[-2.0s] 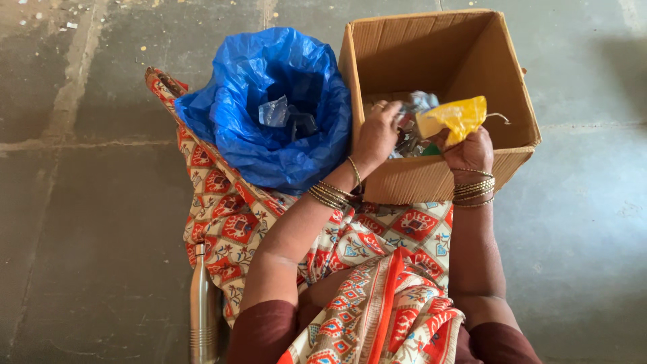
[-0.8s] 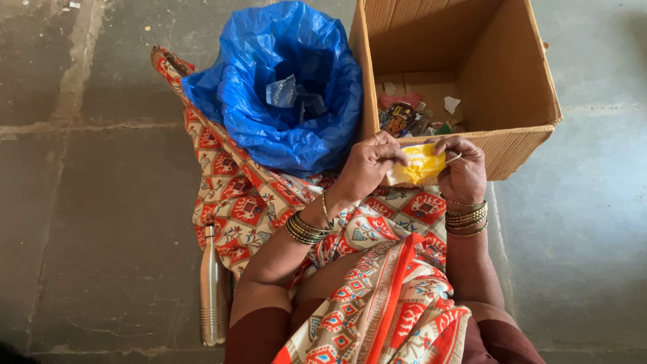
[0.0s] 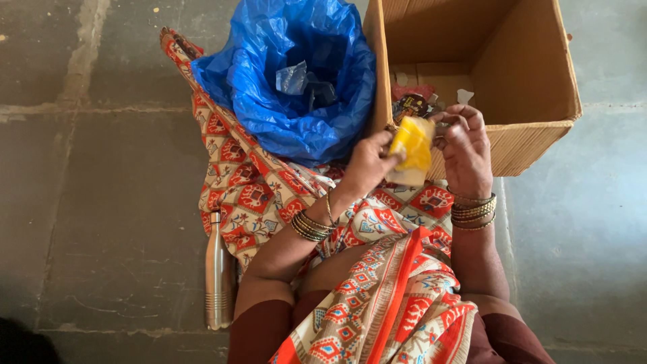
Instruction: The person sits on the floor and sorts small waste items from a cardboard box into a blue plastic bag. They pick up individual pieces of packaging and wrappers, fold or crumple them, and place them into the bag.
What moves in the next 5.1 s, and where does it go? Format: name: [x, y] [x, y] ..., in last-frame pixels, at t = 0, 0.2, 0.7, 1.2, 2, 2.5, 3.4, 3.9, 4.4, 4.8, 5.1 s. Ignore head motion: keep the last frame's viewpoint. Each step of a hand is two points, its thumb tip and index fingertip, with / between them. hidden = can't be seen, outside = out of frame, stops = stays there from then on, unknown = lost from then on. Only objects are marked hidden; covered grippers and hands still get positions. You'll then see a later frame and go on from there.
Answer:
yellow and white plastic wrapper: [411, 150] [407, 139] [414, 145] [414, 159] [413, 154] [400, 140] [412, 152] [412, 161] [414, 152] [410, 154] [405, 145]
left hand: [406, 154]/[408, 146] [400, 143]/[399, 136] [400, 148]/[405, 131] [388, 150]/[399, 156] [400, 152]/[393, 132] [395, 142]/[393, 135] [406, 157]/[407, 141] [401, 155]/[410, 155] [404, 160]/[407, 154] [403, 161]/[396, 144] [400, 151]/[400, 143]
right hand: [450, 136]/[447, 117] [459, 130]/[430, 128] [427, 148]/[427, 131] [433, 160]/[428, 159] [426, 158]/[433, 121] [453, 129]/[417, 131] [417, 153]/[417, 141] [425, 157]/[423, 153] [423, 154]/[424, 139] [417, 157]/[422, 131] [430, 142]/[429, 124]

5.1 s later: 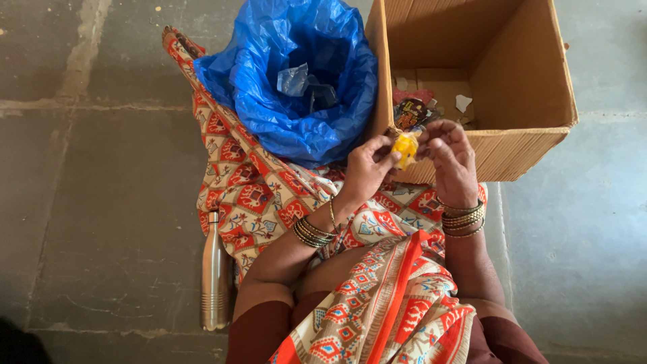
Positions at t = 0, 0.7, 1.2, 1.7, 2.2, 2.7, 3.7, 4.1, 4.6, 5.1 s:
yellow and white plastic wrapper: [405, 149] [406, 153] [407, 163] [409, 156] [389, 136] [331, 107] stops
colorful foil snack wrapper: [410, 113] [410, 113] [410, 113] [410, 113] [410, 113] [410, 113] [410, 113] [405, 117] [411, 106] [483, 62]
left hand: [400, 155]/[400, 147] [402, 158]/[403, 139] [398, 160]/[409, 157] [402, 161]/[402, 147] [378, 140]/[381, 140] [331, 108]/[328, 90] [395, 172]/[410, 156] [392, 181]/[413, 163] [394, 174]/[412, 153] [404, 162]/[412, 141]
right hand: [430, 146]/[429, 129] [414, 154]/[416, 142] [421, 156]/[420, 153] [417, 160]/[420, 146] [423, 156]/[424, 146] [462, 145]/[461, 141] [423, 97]/[417, 95] [416, 127]/[420, 123] [427, 94]/[430, 95] [508, 99]/[508, 87]

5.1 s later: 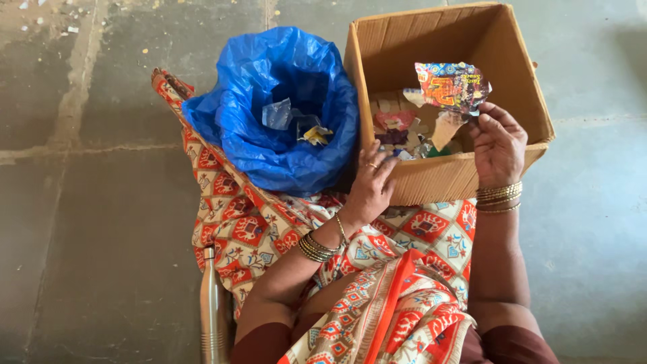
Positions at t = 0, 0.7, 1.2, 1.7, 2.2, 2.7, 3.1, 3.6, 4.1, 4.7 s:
colorful foil snack wrapper: [452, 87] [425, 92] [400, 118] [409, 160] [406, 159] [407, 163] [408, 177] [407, 171] [406, 176] [389, 150]
left hand: [392, 180]/[397, 160] [407, 118]/[404, 117] [373, 116]/[375, 112] [393, 152]/[390, 130] [387, 155]/[395, 146] [388, 160]/[395, 148] [376, 168]/[393, 171] [380, 170]/[392, 175] [394, 176]/[395, 162] [385, 161]/[382, 150]
right hand: [484, 115]/[483, 104] [447, 137]/[454, 116] [440, 137]/[442, 124] [429, 154]/[429, 132] [425, 156]/[422, 135] [419, 160]/[418, 145] [424, 168]/[421, 162] [436, 162]/[428, 153] [419, 165]/[424, 135] [396, 161]/[399, 147]

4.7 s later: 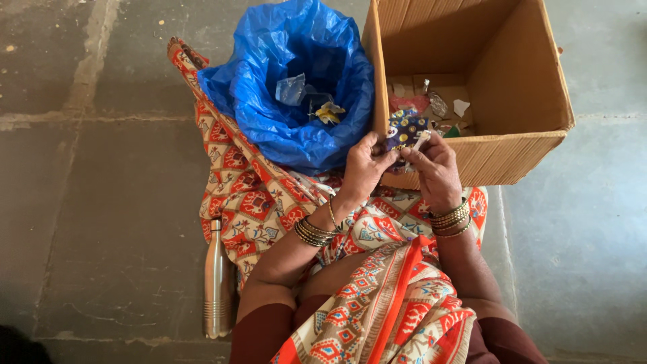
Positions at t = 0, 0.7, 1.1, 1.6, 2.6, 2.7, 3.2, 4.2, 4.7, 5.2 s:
colorful foil snack wrapper: [406, 136] [405, 153] [407, 156] [403, 148] [402, 154] [402, 154] [309, 91] [335, 121] [321, 98] [322, 94]
left hand: [399, 149]/[396, 138] [396, 153]/[400, 137] [387, 149]/[394, 138] [395, 154]/[390, 134] [392, 160]/[400, 155] [393, 159]/[398, 156] [301, 100]/[288, 78] [337, 124]/[327, 120] [323, 101]/[325, 98] [403, 125]/[370, 97]
right hand: [410, 151]/[414, 136] [409, 154]/[414, 137] [420, 161]/[415, 153] [431, 142]/[423, 125] [409, 153]/[417, 143] [408, 153]/[416, 144] [441, 139]/[442, 134] [418, 156]/[426, 140] [413, 154]/[420, 141] [406, 145]/[415, 135]

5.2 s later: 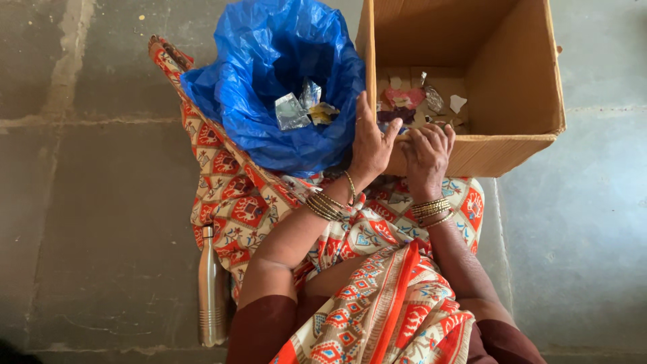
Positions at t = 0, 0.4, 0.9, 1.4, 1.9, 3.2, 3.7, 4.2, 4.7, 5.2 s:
small blue plastic scrap: hidden [388, 132] [388, 132] [408, 110] [435, 80] [435, 138] [437, 146] [416, 143] [409, 139] [420, 145]
left hand: [397, 121]/[362, 93] [377, 152]/[364, 115] [377, 163]/[367, 124] [377, 164]/[365, 127] [385, 132]/[367, 105] [417, 153]/[425, 143] [410, 173]/[432, 155] [411, 153]/[413, 123] [405, 146]/[401, 119] [409, 157]/[409, 130]
right hand: [401, 142]/[410, 131] [430, 154]/[425, 145] [396, 131]/[395, 117] [398, 165]/[389, 161] [449, 106]/[442, 96] [455, 134]/[454, 112] [461, 129]/[468, 121] [426, 154]/[431, 145] [433, 154]/[428, 143] [430, 148]/[431, 138]

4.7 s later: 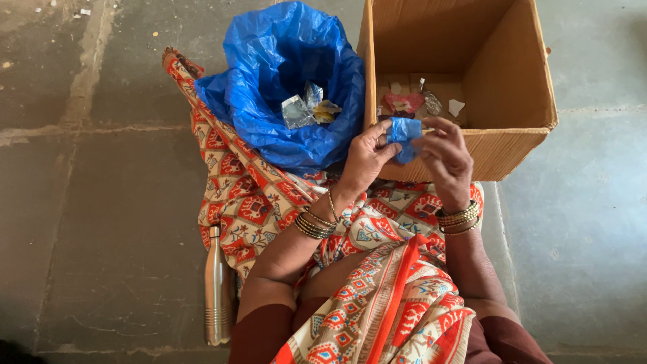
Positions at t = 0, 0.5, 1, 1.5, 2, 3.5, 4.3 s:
small blue plastic scrap: [403, 138] [413, 143] [403, 145] [403, 157] [407, 154] [395, 160] [394, 156]
left hand: [400, 144]/[396, 120] [404, 155]/[403, 130] [401, 150]/[397, 135] [388, 151]/[400, 153] [391, 161]/[402, 164] [388, 153]/[398, 152] [384, 157]/[387, 150]
right hand: [425, 151]/[420, 140] [423, 146]/[424, 137] [412, 150]/[413, 143] [421, 150]/[418, 147] [417, 154]/[424, 137] [406, 153]/[406, 147] [403, 157]/[410, 138]

